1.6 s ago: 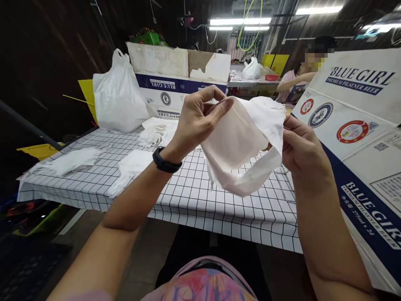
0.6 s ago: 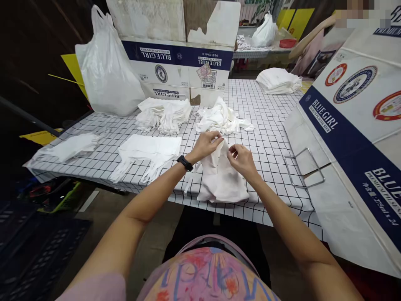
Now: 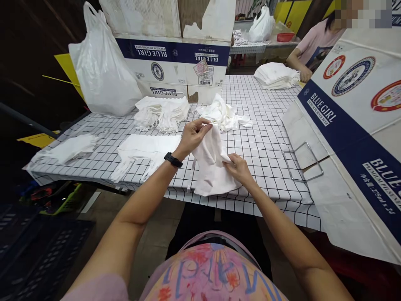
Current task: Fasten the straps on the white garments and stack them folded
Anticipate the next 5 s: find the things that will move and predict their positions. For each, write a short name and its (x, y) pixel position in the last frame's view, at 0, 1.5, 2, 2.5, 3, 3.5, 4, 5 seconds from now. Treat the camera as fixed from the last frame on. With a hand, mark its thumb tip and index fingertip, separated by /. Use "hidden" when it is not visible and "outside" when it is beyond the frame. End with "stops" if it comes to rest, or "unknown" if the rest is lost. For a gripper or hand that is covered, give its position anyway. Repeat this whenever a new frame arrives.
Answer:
white camisole top with thin straps: (213, 163) (227, 164) (234, 149) (225, 130) (233, 97) (268, 20) (256, 163) (227, 155)
left hand: (212, 124)/(211, 128) (216, 139)/(209, 142) (188, 128)/(183, 131) (180, 107)/(177, 107) (167, 63)/(164, 65) outside (167, 119)/(156, 113) (200, 141)/(198, 138)
right hand: (226, 162)/(226, 162) (254, 153)/(254, 157) (288, 123)/(287, 126) (270, 127)/(275, 130) (309, 69)/(313, 60) unknown

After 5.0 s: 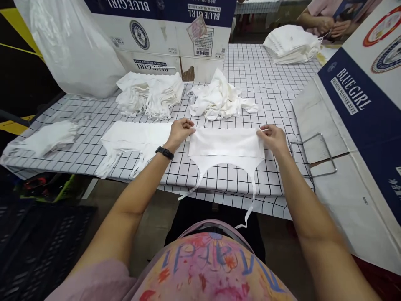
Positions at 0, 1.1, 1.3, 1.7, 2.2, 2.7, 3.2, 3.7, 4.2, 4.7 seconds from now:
left hand: (196, 131)/(194, 127) (249, 181)/(257, 177) (249, 180)/(257, 176) (249, 181)/(257, 176) (249, 180)/(257, 174) (237, 153)/(240, 151) (235, 147)/(238, 152) (240, 146)/(240, 150) (240, 146)/(239, 150) (241, 146)/(238, 153)
right hand: (257, 133)/(258, 131) (259, 203)/(253, 211) (265, 225)/(261, 234) (272, 247)/(269, 238) (278, 229)/(271, 224) (258, 173)/(257, 172) (250, 154)/(250, 157) (246, 148)/(246, 150) stops

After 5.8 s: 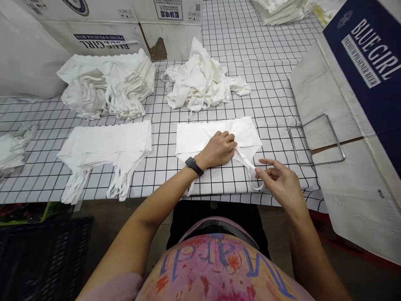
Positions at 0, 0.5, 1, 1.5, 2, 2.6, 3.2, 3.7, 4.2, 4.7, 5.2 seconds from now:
white camisole top with thin straps: (218, 140) (219, 146) (214, 150) (213, 155) (212, 151) (217, 142) (217, 140) stops
left hand: (234, 149)/(233, 149) (194, 172)/(197, 172) (200, 181)/(197, 177) (199, 180)/(196, 177) (187, 169)/(189, 167) (197, 152)/(197, 148) (202, 150)/(198, 151) (201, 145)/(202, 146) (201, 147)/(201, 151) (200, 146)/(197, 155) (200, 148)/(198, 156)
right hand: (254, 167)/(257, 162) (196, 206)/(194, 199) (201, 229)/(202, 237) (235, 251)/(226, 240) (217, 200)/(214, 198) (199, 161)/(201, 164) (202, 152)/(203, 158) (200, 150)/(203, 156) (198, 148)/(200, 153) (202, 150)/(206, 156) (203, 148)/(206, 155)

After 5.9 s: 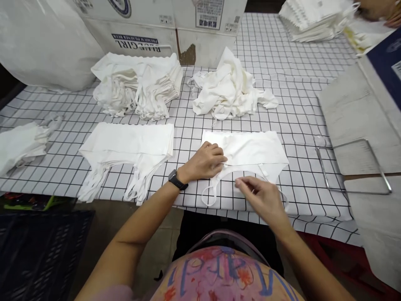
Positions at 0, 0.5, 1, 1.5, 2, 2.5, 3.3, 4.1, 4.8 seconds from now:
white camisole top with thin straps: (244, 152) (243, 151) (245, 151) (245, 150) (246, 150) (257, 149) hidden (237, 160) (238, 160)
left hand: (222, 163)/(224, 164) (209, 135)/(212, 131) (205, 136)/(206, 136) (204, 135)/(207, 133) (206, 134)/(206, 131) (202, 127)/(207, 120) unknown
right hand: (237, 180)/(236, 183) (272, 133)/(273, 133) (278, 135)/(278, 134) (282, 136)/(279, 130) (290, 138)/(288, 128) (318, 134)/(323, 121) unknown

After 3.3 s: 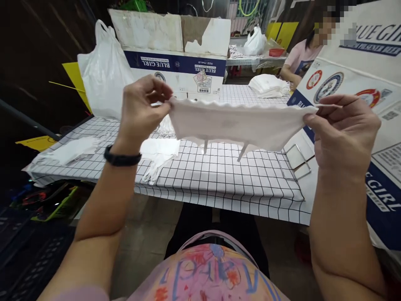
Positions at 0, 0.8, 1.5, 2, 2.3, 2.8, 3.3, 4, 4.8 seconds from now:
white camisole top with thin straps: (239, 125) (221, 160) (221, 159) (222, 158) (222, 159) (217, 159) (226, 162) (223, 160) (221, 161)
left hand: (178, 104)/(176, 96) (194, 147)/(198, 146) (235, 157)/(240, 156) (243, 163)/(250, 160) (244, 163)/(250, 160) (245, 163)/(251, 160) (207, 158)/(211, 156) (212, 169)/(216, 161) (197, 150)/(196, 145)
right hand: (305, 118)/(321, 101) (248, 150)/(248, 146) (250, 167)/(246, 162) (252, 199)/(238, 193) (238, 198)/(236, 197) (239, 209)/(237, 202) (220, 206)/(218, 201) (220, 195)/(216, 195) (243, 151)/(245, 151)

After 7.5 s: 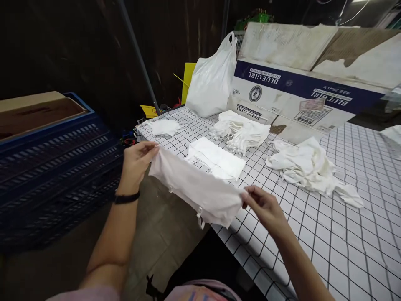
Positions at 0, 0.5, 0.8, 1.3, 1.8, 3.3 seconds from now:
white camisole top with thin straps: (195, 190) (216, 161) (218, 160) stops
left hand: (160, 149)/(158, 145) (203, 138)/(203, 138) (203, 136)/(203, 138) (203, 141)/(204, 136) (197, 144)/(199, 141) (203, 159)/(198, 162)
right hand: (241, 194)/(240, 197) (241, 161)/(242, 165) (242, 160)/(242, 165) (242, 161)/(243, 165) (243, 162)/(243, 165) (229, 179)/(226, 178)

